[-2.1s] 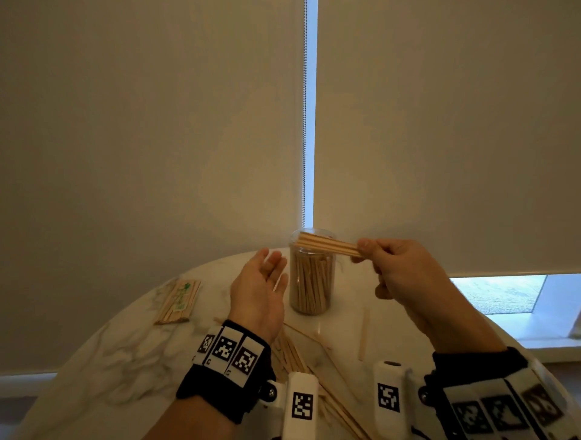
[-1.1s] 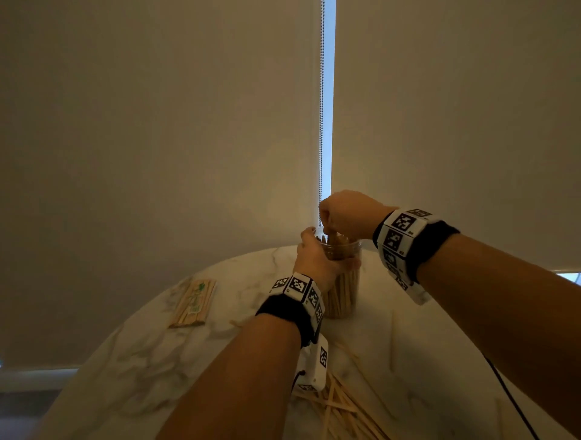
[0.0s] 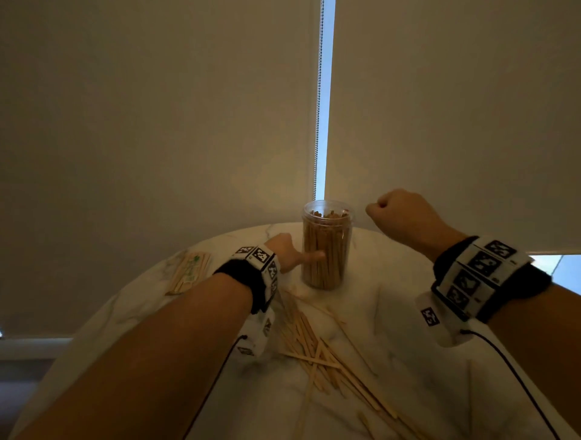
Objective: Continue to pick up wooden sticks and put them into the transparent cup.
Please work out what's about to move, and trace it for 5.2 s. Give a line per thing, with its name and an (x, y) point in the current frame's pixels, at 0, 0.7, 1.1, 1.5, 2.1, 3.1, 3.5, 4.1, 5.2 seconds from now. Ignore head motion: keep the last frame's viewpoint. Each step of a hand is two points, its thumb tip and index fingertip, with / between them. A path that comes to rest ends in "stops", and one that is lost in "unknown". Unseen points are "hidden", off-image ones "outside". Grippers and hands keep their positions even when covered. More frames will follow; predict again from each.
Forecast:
bundle of wooden sticks: (313, 352) (309, 384) (310, 437) outside (321, 419) (289, 346) (231, 359) (256, 380) outside
left hand: (321, 254)/(288, 239) (272, 338)/(295, 328) (278, 363)/(288, 351) (268, 362)/(287, 349) (260, 355)/(277, 342) (315, 248)/(320, 281) (226, 245)/(247, 253) (268, 254)/(288, 285) (262, 231)/(274, 299)
right hand: (374, 206)/(388, 225) (320, 346)/(337, 344) (326, 403)/(341, 375) (346, 402)/(355, 398) (365, 353)/(362, 358) (310, 309)/(295, 305) (311, 352)/(302, 353) (317, 285)/(317, 317) (304, 304)/(305, 304)

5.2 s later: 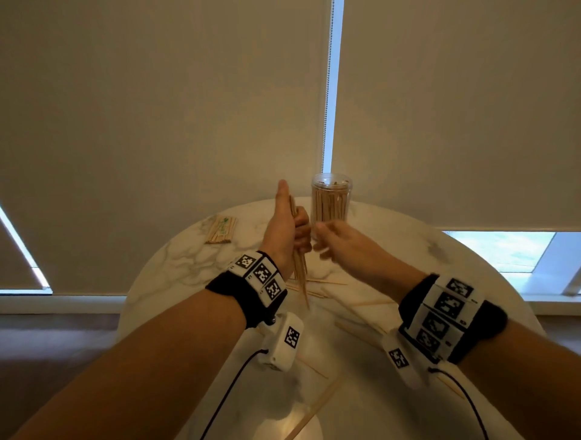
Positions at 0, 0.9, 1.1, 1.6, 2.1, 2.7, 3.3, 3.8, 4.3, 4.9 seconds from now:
bundle of wooden sticks: (298, 249) (307, 242) (313, 243) (322, 234) (328, 198) (337, 178) (335, 175) (329, 193) hidden hidden
left hand: (286, 181)/(293, 223) (296, 195)/(300, 208) (301, 196)/(312, 216) (292, 190)/(304, 199) (307, 176)/(322, 185) (348, 199)/(310, 178) (347, 201)/(319, 181) (346, 199)/(319, 181) (329, 212)/(303, 199) (252, 273)/(261, 264)
right hand: (312, 226)/(312, 234) (304, 280)/(300, 271) (304, 279)/(303, 277) (312, 243)/(326, 258) (341, 187)/(342, 213) (340, 165)/(347, 172) (330, 162)/(339, 166) (323, 174)/(331, 181) (324, 177)/(331, 191) (313, 290)/(317, 288)

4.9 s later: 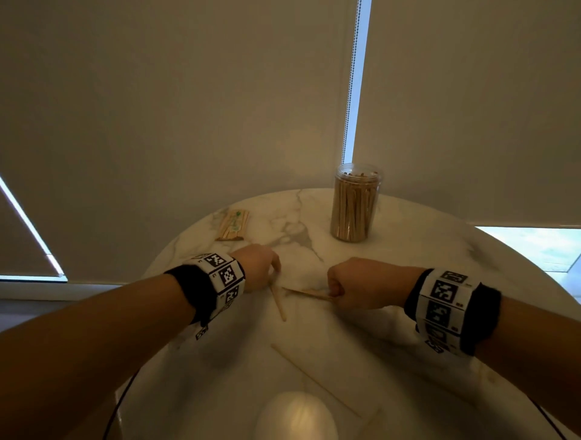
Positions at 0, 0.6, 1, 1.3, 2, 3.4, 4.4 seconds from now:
bundle of wooden sticks: (276, 298) (279, 268) (326, 247) (319, 265) (357, 346) (393, 289) (361, 211)
small bunch of wooden sticks: hidden hidden hidden (430, 393) (450, 316) (497, 295) (389, 189)
left hand: (268, 278)/(277, 266) (266, 279)/(271, 271) (337, 227)/(353, 246) (338, 277)/(329, 300) (356, 360)/(342, 365) (382, 303)/(395, 294) (367, 187)/(380, 220)
right hand: (339, 300)/(342, 298) (352, 268)/(355, 267) (329, 261)/(327, 261) (386, 291)/(392, 298) (457, 315)/(460, 320) (489, 308)/(508, 306) (391, 199)/(375, 230)

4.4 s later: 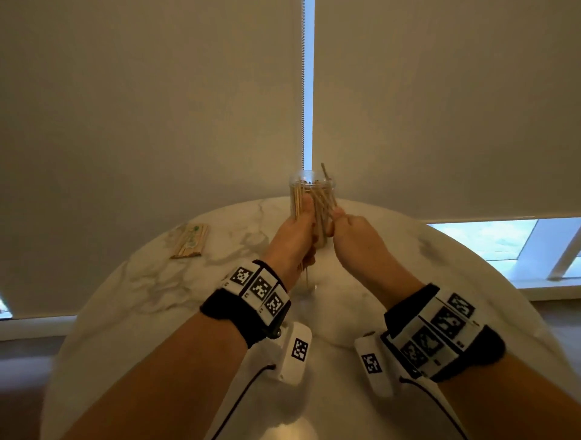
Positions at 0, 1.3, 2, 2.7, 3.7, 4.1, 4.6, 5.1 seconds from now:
bundle of wooden sticks: (309, 218) (305, 173) (322, 204) hidden (318, 188) (344, 157) (310, 185) (312, 191)
left hand: (313, 194)/(329, 225) (326, 174)/(302, 202) (343, 216)/(321, 147) (336, 217)/(338, 176) (311, 166)/(310, 200) (291, 191)/(285, 197) (336, 196)/(296, 174) (333, 197)/(296, 173)
right hand: (335, 204)/(322, 235) (355, 129)/(343, 142) (320, 173)/(321, 202) (314, 180)/(323, 200) (323, 159)/(334, 187) (356, 139)/(354, 148) (301, 173)/(312, 171) (302, 177)/(308, 183)

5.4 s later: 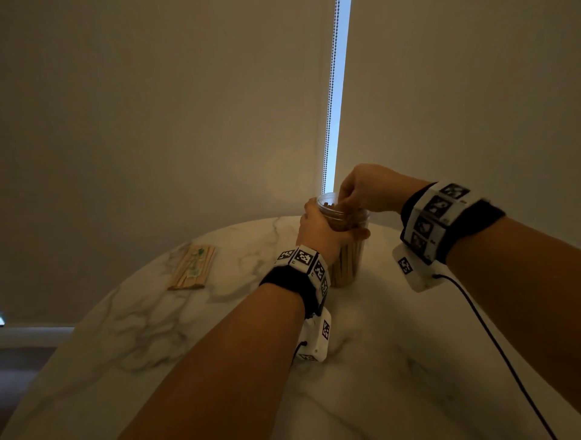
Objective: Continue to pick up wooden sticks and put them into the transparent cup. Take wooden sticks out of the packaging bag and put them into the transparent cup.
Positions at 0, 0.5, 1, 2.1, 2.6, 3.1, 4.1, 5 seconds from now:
clear plastic packaging bag: (192, 267) (214, 273) (240, 281) (293, 261) (307, 242) (324, 251) (330, 240) (300, 222)
thick bundle of wooden sticks: (192, 267) (214, 273) (239, 281) (291, 259) (307, 242) (331, 259) (350, 270) (357, 268)
left hand: (374, 232)/(322, 197) (223, 262)/(202, 258) (247, 269)/(241, 279) (289, 230)/(296, 230) (302, 200)/(308, 193) (301, 208)/(305, 200) (306, 185)/(305, 169) (273, 177)/(283, 173)
right hand: (340, 206)/(341, 207) (336, 199)/(344, 215) (327, 245)/(328, 258) (334, 282)/(339, 290) (379, 261)/(368, 281) (373, 259)/(334, 300) (376, 255)/(339, 302) (379, 248)/(372, 307)

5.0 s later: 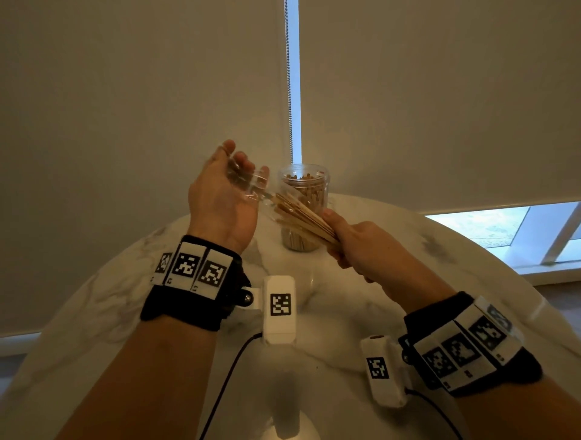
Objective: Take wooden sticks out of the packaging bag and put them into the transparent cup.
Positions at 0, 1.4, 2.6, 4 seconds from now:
clear plastic packaging bag: (257, 188) (295, 278) stops
thick bundle of wooden sticks: (310, 223) (329, 255) (313, 245) (303, 242)
left hand: (228, 149)/(237, 144) (336, 240)/(331, 249) (312, 197)/(304, 234) (306, 220)/(312, 231)
right hand: (329, 204)/(329, 258) (340, 226)/(352, 262) (333, 240)/(342, 243) (310, 208)/(338, 232)

